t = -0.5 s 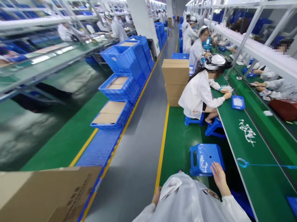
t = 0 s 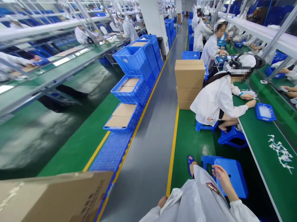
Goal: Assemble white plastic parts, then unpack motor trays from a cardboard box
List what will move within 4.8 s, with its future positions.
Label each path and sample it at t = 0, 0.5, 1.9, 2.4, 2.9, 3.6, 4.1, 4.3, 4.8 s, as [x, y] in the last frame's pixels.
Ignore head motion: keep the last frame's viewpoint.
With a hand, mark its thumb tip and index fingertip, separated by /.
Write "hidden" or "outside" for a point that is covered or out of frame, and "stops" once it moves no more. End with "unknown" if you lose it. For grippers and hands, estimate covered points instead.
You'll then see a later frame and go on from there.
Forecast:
right hand: [214, 167]/[214, 166] [192, 114]/[193, 117] [190, 67]/[190, 71] [185, 71]/[184, 73] [178, 81]/[177, 82] [187, 117]/[187, 117] [239, 137]/[243, 138] [266, 148]/[273, 154] outside

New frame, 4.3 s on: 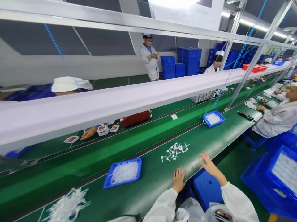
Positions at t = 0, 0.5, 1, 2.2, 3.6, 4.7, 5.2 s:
small thin cutting blade: hidden hidden hidden [135, 147] outside hidden hidden
blue antistatic strap with coiled cord: [213, 140] [213, 140] [212, 136] [207, 135] hidden hidden hidden
left hand: [183, 186]/[185, 172] [186, 181]/[186, 167] [183, 182]/[183, 167] [136, 146]/[133, 147] outside unknown
right hand: [201, 164]/[199, 155] [208, 130]/[213, 124] [207, 132]/[206, 134] [202, 138]/[204, 135] unknown

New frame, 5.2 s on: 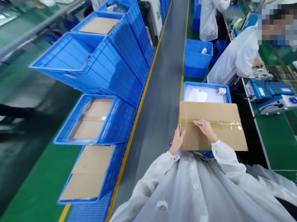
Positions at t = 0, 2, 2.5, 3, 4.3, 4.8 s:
small thin cutting blade: [194, 122] [186, 124] [201, 125] [212, 125] [196, 124] [209, 125]
right hand: [196, 124]/[193, 123] [190, 124]/[187, 126] [205, 126]/[202, 127] [215, 125]/[212, 126] [198, 124]/[196, 126] [212, 125]/[209, 126]

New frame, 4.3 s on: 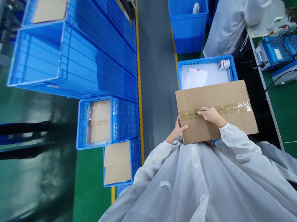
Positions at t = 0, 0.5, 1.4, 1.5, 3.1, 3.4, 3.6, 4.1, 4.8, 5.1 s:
small thin cutting blade: [197, 113] [213, 111] [228, 108] [222, 109] [253, 104] [249, 100] stops
left hand: [187, 126]/[180, 114] [188, 125]/[179, 114] [187, 125]/[180, 116] [187, 125]/[180, 116] [187, 123]/[176, 113] [219, 117]/[219, 108] [234, 119]/[234, 109] [242, 115]/[233, 107] [241, 109]/[233, 108] [240, 109]/[232, 109]
right hand: [200, 113]/[198, 115] [216, 111]/[213, 112] [231, 108]/[227, 109] [226, 109]/[223, 110] [255, 104]/[254, 105] [251, 101]/[247, 101] [251, 101]/[246, 100] [253, 103]/[248, 102] [252, 101]/[247, 103] [253, 100]/[246, 103]

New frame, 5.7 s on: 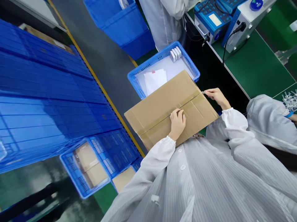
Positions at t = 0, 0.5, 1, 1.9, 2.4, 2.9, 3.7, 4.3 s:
small thin cutting blade: [203, 93] [209, 98] [211, 97] [168, 141] [137, 144] [135, 154] [134, 145] [126, 143]
left hand: [183, 115]/[183, 111] [146, 138]/[145, 135] [146, 142]/[140, 137] [130, 158]/[133, 145] [129, 129]/[135, 125] [125, 134]/[135, 131] [122, 135]/[130, 133] [123, 133]/[129, 132]
right hand: [204, 93]/[203, 94] [209, 99]/[209, 100] [211, 98]/[211, 98] [162, 147]/[172, 141] [131, 149]/[139, 145] [130, 155]/[135, 153] [136, 146]/[135, 143] [127, 142]/[125, 139]

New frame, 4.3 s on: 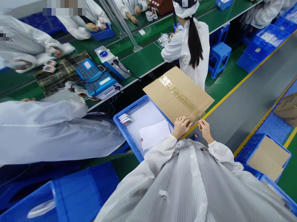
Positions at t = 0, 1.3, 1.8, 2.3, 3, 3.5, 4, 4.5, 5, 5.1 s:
small thin cutting blade: [199, 122] [199, 119] [198, 120] [196, 123] [211, 107] [202, 103] hidden hidden hidden hidden
left hand: [190, 122]/[189, 122] [188, 127]/[188, 124] [188, 127]/[189, 124] [188, 125]/[188, 123] [197, 119]/[198, 112] [198, 115]/[199, 112] [199, 117]/[198, 117] [199, 118]/[197, 118] [176, 136]/[173, 138] [169, 142]/[167, 145]
right hand: [197, 120]/[196, 124] [199, 117]/[197, 122] [197, 119]/[196, 124] [195, 122]/[194, 126] [209, 108]/[209, 109] [203, 104]/[199, 105] [200, 102]/[199, 103] [202, 97]/[202, 98] [189, 107]/[195, 103] [188, 111]/[194, 105]

